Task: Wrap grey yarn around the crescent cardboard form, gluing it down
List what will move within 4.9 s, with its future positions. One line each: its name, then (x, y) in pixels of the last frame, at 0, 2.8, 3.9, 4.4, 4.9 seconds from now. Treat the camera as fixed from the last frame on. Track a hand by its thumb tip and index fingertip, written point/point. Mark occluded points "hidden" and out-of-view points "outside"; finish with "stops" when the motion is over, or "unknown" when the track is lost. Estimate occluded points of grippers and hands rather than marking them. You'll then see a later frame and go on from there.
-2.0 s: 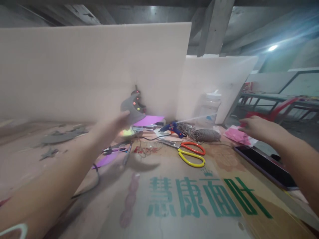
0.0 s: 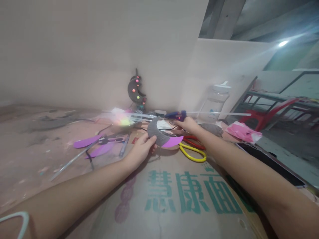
purple crescent wrapped in grey yarn: (160, 137) (155, 133) stops
blue hot glue gun: (178, 116) hidden (187, 147) (187, 144) (188, 142)

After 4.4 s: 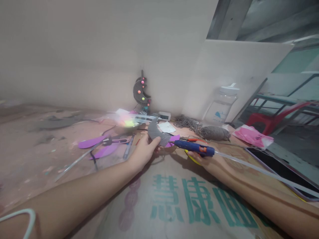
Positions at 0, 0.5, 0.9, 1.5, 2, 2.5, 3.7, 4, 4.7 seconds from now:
purple crescent wrapped in grey yarn: (159, 135) (159, 135) (159, 136) (159, 135) (160, 135) (161, 131) (149, 102) stops
blue hot glue gun: (194, 148) (195, 146) (195, 145) (198, 143) (196, 135) (178, 122) (176, 124) (181, 119) (173, 120)
left hand: (162, 138)/(161, 138) (162, 138)/(160, 138) (162, 138)/(161, 139) (162, 137)/(161, 138) (163, 138)/(161, 139) (162, 132)/(159, 135) (149, 104)/(147, 108) stops

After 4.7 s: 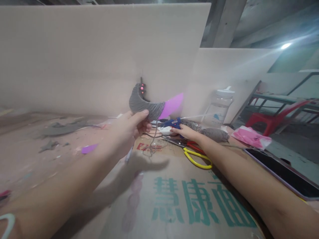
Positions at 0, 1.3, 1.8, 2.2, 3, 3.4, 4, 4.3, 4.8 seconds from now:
purple crescent wrapped in grey yarn: (149, 110) (157, 123) (165, 135) (167, 133) (156, 130) (166, 137) (172, 136) (172, 136) (167, 130)
grey yarn strand: (154, 138) (161, 146) (169, 151) (169, 156) (170, 145) (169, 158) (179, 155) (178, 156) (195, 136)
left hand: (150, 112)/(148, 115) (161, 127)/(158, 131) (165, 135)/(155, 117) (166, 135)/(158, 113) (165, 132)/(164, 129) (170, 141)/(162, 119) (176, 157)/(173, 144) (174, 155)/(170, 147) (169, 149)/(164, 141)
right hand: (172, 129)/(172, 129) (165, 154)/(156, 154) (172, 168)/(176, 172) (186, 131)/(180, 139) (173, 149)/(167, 148) (173, 165)/(171, 169) (182, 158)/(181, 166) (181, 157)/(180, 165) (197, 138)/(196, 142)

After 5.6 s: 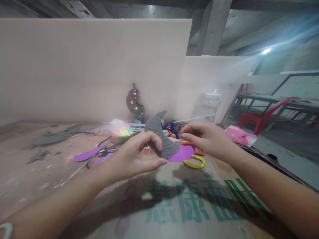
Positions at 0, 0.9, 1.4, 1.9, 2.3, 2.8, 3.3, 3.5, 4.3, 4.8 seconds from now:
purple crescent wrapped in grey yarn: (163, 141) (137, 107) (158, 136) (156, 144) (160, 149) stops
grey yarn strand: (180, 141) (181, 120) (178, 135) (166, 143) (166, 146) (169, 157) stops
left hand: (164, 159)/(156, 151) (134, 119)/(125, 112) (155, 151)/(148, 142) (157, 139)/(150, 119) (161, 148)/(161, 151) (164, 152)/(165, 155) (162, 151)/(164, 153) (163, 152)/(163, 155) (162, 151)/(162, 157) (163, 151)/(163, 158)
right hand: (180, 136)/(180, 139) (211, 147)/(204, 143) (192, 122)/(182, 128) (172, 148)/(171, 150) (173, 148)/(168, 150) (169, 158)/(170, 162) (170, 154)/(170, 157) (170, 155)/(172, 160) (171, 154)/(169, 156) (170, 153)/(175, 163)

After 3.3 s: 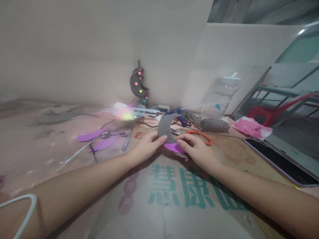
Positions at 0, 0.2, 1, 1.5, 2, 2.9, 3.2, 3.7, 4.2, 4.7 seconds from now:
purple crescent wrapped in grey yarn: (166, 134) (167, 134) (167, 134) (167, 136) (168, 134) (172, 133) (173, 131) (171, 133) (166, 132) (161, 131)
grey yarn strand: (175, 141) (176, 141) (176, 142) (176, 143) (173, 145) (180, 138) (164, 132) (172, 144) (177, 138) (181, 129)
left hand: (168, 137)/(170, 140) (169, 138)/(169, 142) (168, 136)/(167, 143) (169, 137)/(168, 144) (169, 138)/(166, 145) (170, 143)/(166, 124) (163, 132)/(163, 133) (171, 146)/(167, 143) (165, 132)/(163, 138) (159, 128)/(159, 131)
right hand: (176, 140)/(175, 144) (176, 142)/(178, 147) (178, 140)/(174, 142) (177, 139)/(181, 150) (174, 145)/(175, 148) (179, 137)/(182, 146) (181, 135)/(185, 145) (178, 140)/(179, 146) (180, 137)/(176, 137) (192, 136)/(185, 129)

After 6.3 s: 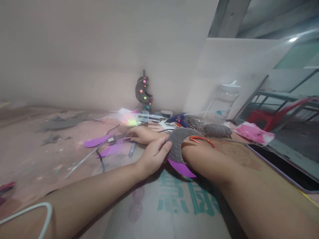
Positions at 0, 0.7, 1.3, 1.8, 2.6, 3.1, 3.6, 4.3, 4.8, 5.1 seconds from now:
purple crescent wrapped in grey yarn: (176, 149) (172, 145) stops
small black thread snips: (125, 139) (198, 109) (191, 151) (181, 154) (182, 157) (182, 157) (182, 156) (179, 157) (179, 159) (179, 160)
left hand: (172, 142)/(170, 150) (171, 138)/(167, 145) (172, 141)/(169, 142) (173, 144)/(172, 142) (174, 145)/(172, 144) (175, 145)/(172, 146) stops
right hand: (127, 137)/(126, 137) (196, 124)/(191, 123) (194, 156)/(184, 145) (193, 156)/(181, 148) (193, 157)/(180, 151) (194, 157)/(180, 153) (194, 156)/(180, 153) (191, 160)/(179, 154) stops

